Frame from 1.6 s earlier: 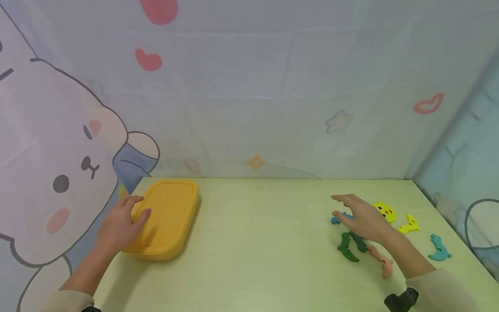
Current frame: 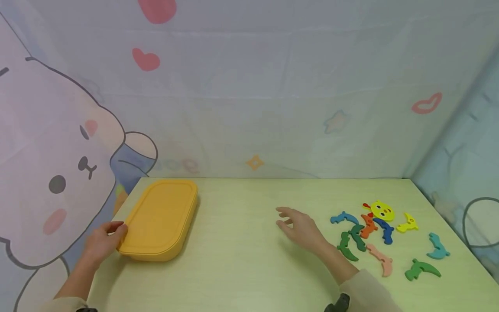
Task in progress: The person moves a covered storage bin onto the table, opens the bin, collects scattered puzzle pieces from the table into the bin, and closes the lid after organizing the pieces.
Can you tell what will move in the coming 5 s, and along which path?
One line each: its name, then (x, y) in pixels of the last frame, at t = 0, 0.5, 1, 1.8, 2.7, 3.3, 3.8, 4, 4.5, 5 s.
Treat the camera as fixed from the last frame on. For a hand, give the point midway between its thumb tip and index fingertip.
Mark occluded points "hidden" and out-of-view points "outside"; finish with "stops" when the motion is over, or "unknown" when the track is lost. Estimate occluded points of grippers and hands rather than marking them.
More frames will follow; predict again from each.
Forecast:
yellow storage bin: (161, 228) (161, 227) (164, 228) (183, 229) (205, 233) (223, 235) (234, 234) (239, 234) (252, 234) (263, 232)
yellow bin lid: (159, 217) (160, 216) (163, 216) (182, 218) (205, 223) (223, 225) (234, 224) (239, 224) (253, 223) (263, 223)
left hand: (130, 220) (132, 219) (138, 221) (158, 223) (179, 226) (197, 227) (208, 226) (213, 227) (225, 226) (235, 225)
right hand: (273, 212) (263, 216) (258, 219) (253, 219) (238, 223) (248, 221) (259, 221) (265, 222) (275, 221) (285, 221)

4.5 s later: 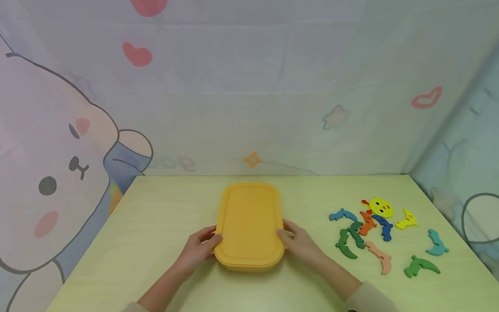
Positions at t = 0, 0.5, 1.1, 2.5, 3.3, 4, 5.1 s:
yellow storage bin: (249, 233) (261, 231) (271, 230) stops
yellow bin lid: (250, 223) (261, 222) (271, 221) stops
left hand: (223, 226) (232, 224) (240, 224) (243, 223) (255, 244) stops
right hand: (273, 220) (283, 219) (292, 218) (296, 219) (287, 238) (281, 251) (281, 250)

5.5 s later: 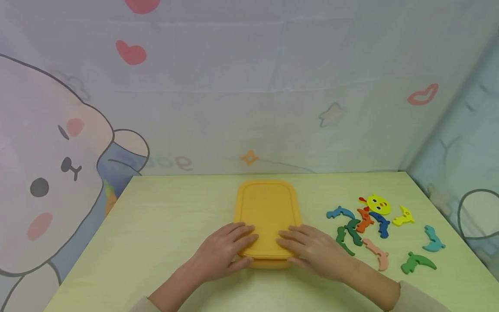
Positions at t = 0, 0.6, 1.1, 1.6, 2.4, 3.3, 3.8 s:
left hand: (253, 242) (252, 236) (243, 226) (233, 207) (235, 206) stops

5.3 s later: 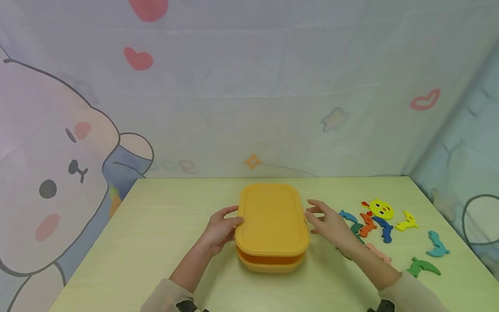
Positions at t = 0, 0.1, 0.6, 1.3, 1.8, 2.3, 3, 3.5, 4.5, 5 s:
yellow bin lid: (271, 218) (271, 218) (272, 219) (271, 219) (271, 219) (267, 217) (254, 216) (242, 218) (215, 219) (201, 218)
left hand: (241, 209) (241, 209) (240, 209) (241, 209) (240, 209) (237, 208) (225, 210) (213, 211) (188, 213) (175, 215)
right hand: (301, 203) (300, 203) (298, 204) (295, 206) (295, 206) (292, 204) (280, 203) (269, 204) (246, 205) (234, 205)

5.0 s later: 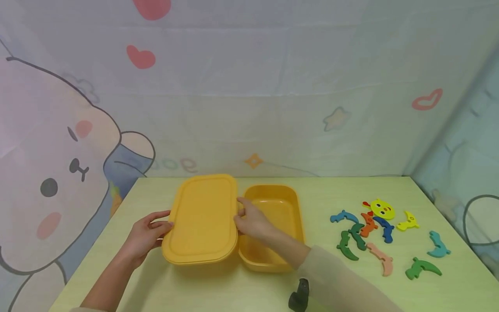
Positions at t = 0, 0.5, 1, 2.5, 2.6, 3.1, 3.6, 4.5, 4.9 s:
yellow bin lid: (202, 218) (191, 219) (185, 223) (181, 240) stops
left hand: (176, 214) (166, 216) (161, 219) (157, 236) (157, 237) (159, 237) (158, 239) (166, 223) (181, 222)
right hand: (235, 205) (225, 207) (218, 211) (213, 231) (213, 231) (215, 235) (214, 235) (204, 229) (203, 227)

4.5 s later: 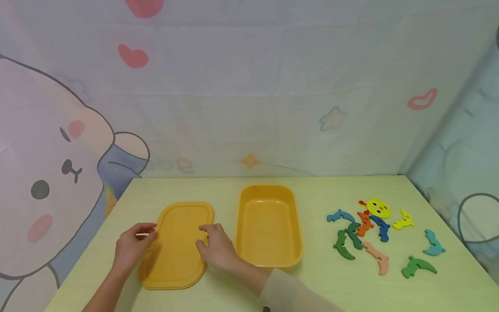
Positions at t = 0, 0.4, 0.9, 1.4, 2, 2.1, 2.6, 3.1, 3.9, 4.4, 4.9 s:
left hand: (161, 224) (177, 223) (200, 224) (216, 222) (231, 219) (232, 218) (237, 217) stops
right hand: (200, 230) (199, 228) (208, 227) (223, 230) (245, 223) (249, 220) (269, 207) (284, 203) (308, 210) (320, 226) (326, 238)

